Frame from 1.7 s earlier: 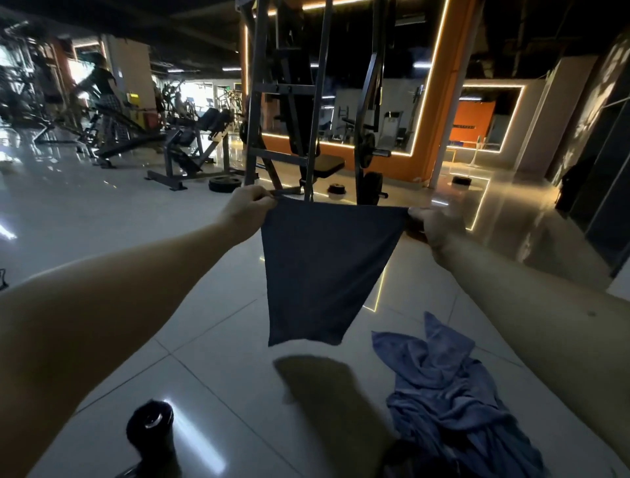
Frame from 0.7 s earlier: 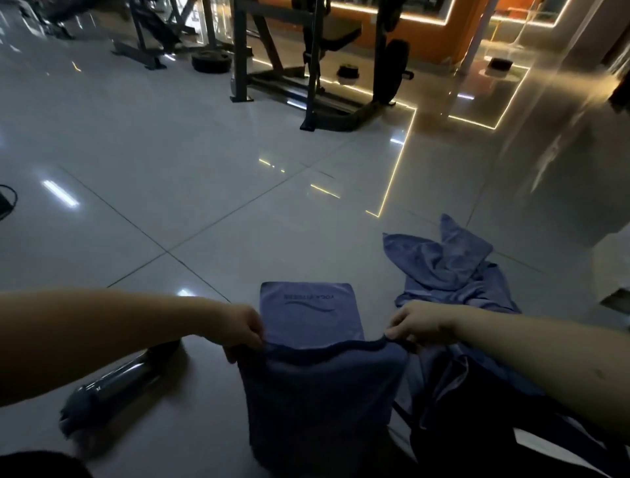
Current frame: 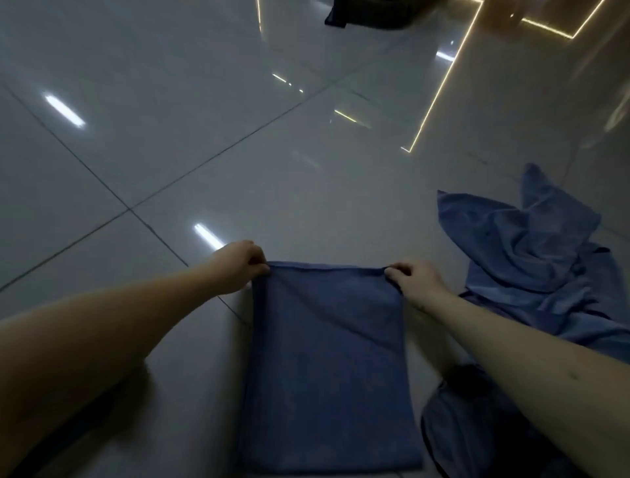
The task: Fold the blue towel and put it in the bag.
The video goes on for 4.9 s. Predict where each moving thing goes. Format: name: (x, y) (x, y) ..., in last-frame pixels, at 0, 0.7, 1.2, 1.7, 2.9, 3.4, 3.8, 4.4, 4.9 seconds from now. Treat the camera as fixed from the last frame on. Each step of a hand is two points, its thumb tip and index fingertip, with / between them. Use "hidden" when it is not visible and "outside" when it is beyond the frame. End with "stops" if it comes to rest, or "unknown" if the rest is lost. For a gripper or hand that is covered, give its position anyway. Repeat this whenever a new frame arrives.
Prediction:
blue towel: (329, 367) (326, 363) (329, 365) (342, 299) (334, 304) (301, 420) (303, 436) (303, 419) (304, 419)
left hand: (267, 268)/(261, 269) (274, 278)/(267, 270) (261, 280)/(257, 274) (225, 242)/(203, 237) (207, 309)/(191, 308) outside (243, 472)/(243, 452) (277, 408)/(287, 337) (283, 403)/(288, 336)
right hand: (387, 271)/(384, 274) (378, 278)/(381, 278) (411, 275)/(409, 277) (496, 245)/(497, 241) (485, 286)/(474, 292) outside (360, 424)/(368, 423) (376, 315)/(381, 316) (379, 312)/(388, 303)

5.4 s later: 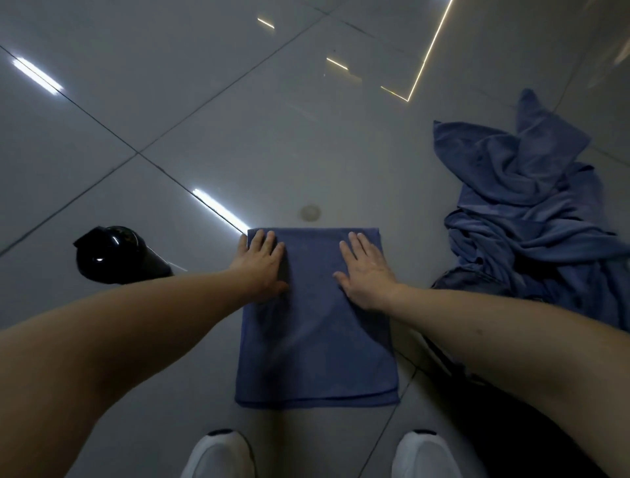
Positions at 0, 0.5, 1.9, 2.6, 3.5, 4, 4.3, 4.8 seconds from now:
blue towel: (316, 317) (315, 312) (311, 310) (310, 282) (312, 276) (312, 276) (308, 273) (307, 272)
left hand: (289, 285)/(281, 239) (260, 407)/(271, 377) (261, 376)/(260, 370) (252, 245)/(257, 240) (266, 301)/(280, 267) (280, 314)/(300, 290) (352, 318)/(359, 304) (360, 310)/(378, 287)
right hand: (334, 273)/(343, 241) (381, 417)/(378, 383) (388, 358)/(384, 358) (367, 251)/(371, 250) (337, 313)/(338, 274) (366, 262)/(378, 228) (359, 257)/(379, 249) (372, 253)/(377, 254)

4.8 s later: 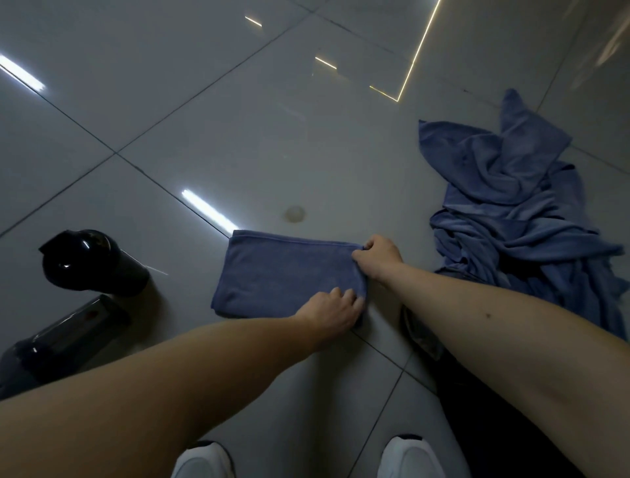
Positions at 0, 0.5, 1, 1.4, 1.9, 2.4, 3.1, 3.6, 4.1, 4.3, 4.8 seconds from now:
blue towel: (290, 275) (287, 274) (264, 278) (258, 284) (268, 272) (268, 278) (274, 281) (341, 245) outside outside outside
left hand: (344, 313)/(362, 290) (334, 311)/(349, 292) (269, 300)/(258, 306) (235, 294)/(220, 282) (238, 286)/(228, 287) (240, 280)/(231, 284) (254, 282)/(241, 280) (336, 220)/(325, 195) outside outside (586, 452)/(625, 444)
right hand: (357, 254)/(362, 256) (356, 261)/(365, 265) (284, 239)/(288, 239) (249, 246)/(256, 243) (252, 341)/(259, 290) (280, 285)/(293, 246) (289, 283)/(300, 279) (362, 236)/(357, 230) outside outside outside

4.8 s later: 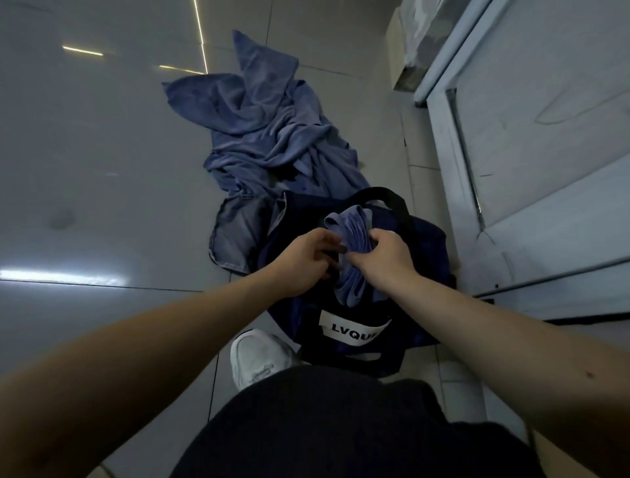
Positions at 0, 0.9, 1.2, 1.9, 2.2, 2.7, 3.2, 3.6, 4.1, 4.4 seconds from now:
blue towel: (352, 251) (333, 283) (326, 273) (317, 256) (310, 263) (322, 272) (312, 281) (319, 281) (313, 292) (311, 287)
left hand: (318, 264)/(337, 246) (308, 304)/(291, 307) (286, 272)/(283, 268) (275, 238)/(268, 251) (262, 243)/(255, 253) (315, 301)/(298, 301) (304, 304)/(287, 300) (295, 298)/(279, 301) (290, 321)/(284, 314) (295, 315)/(290, 307)
right hand: (346, 252)/(357, 250) (343, 289)/(348, 290) (333, 282)/(339, 282) (318, 272)/(324, 267) (301, 272)/(316, 276) (335, 301)/(340, 263) (329, 303)/(307, 254) (332, 306)/(298, 273) (304, 315)/(307, 265) (301, 296)/(309, 259)

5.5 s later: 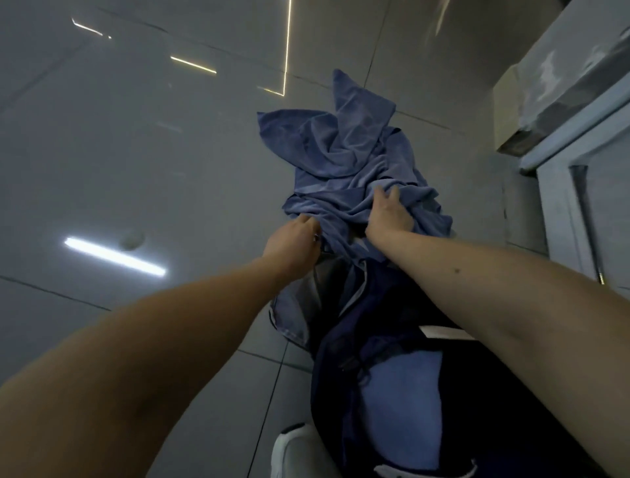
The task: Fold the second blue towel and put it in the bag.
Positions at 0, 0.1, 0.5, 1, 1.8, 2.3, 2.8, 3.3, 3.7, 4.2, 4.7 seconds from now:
blue towel: (349, 207) (348, 204) (348, 180) (240, 66) outside outside (31, 310) (35, 286) outside hidden hidden
left hand: (316, 236)/(314, 230) (321, 225)/(320, 218) (338, 202)/(334, 188) outside/(163, 4) outside outside outside (8, 241)/(6, 226) outside unknown
right hand: (377, 217)/(377, 189) (383, 209)/(383, 189) (361, 150)/(362, 159) outside outside outside outside outside outside unknown

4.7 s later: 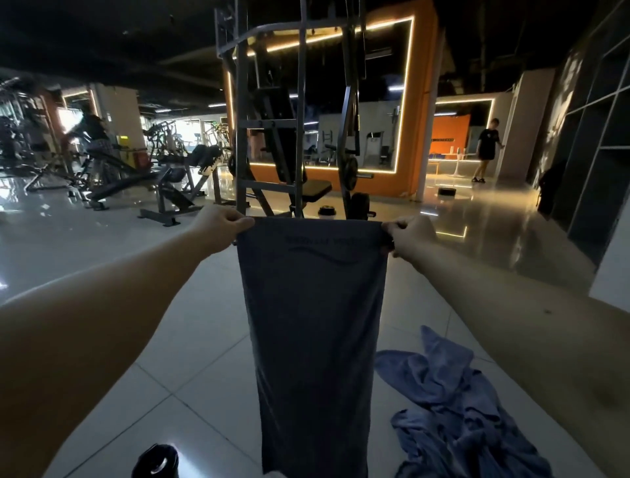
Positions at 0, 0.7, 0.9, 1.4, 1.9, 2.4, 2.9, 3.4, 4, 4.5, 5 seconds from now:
blue towel: (313, 340) (310, 307) (312, 329) (308, 448) (310, 472) (321, 466) (316, 472) (314, 465) (298, 403) (284, 375) (287, 424)
left hand: (254, 219)/(251, 227) (257, 220)/(259, 226) (257, 270)/(254, 281) (252, 417)/(246, 422) outside (267, 418)/(263, 423) (272, 416)/(270, 415) (276, 411)/(273, 409) (255, 370)/(256, 372) (238, 343)/(239, 344) (230, 370)/(229, 371)
right hand: (385, 222)/(383, 227) (386, 230)/(384, 231) (388, 270)/(387, 274) (383, 404)/(384, 409) outside (345, 406)/(348, 414) (329, 396)/(331, 399) (329, 403)/(329, 404) (338, 359)/(340, 362) (336, 352)/(335, 354) (348, 363)/(347, 366)

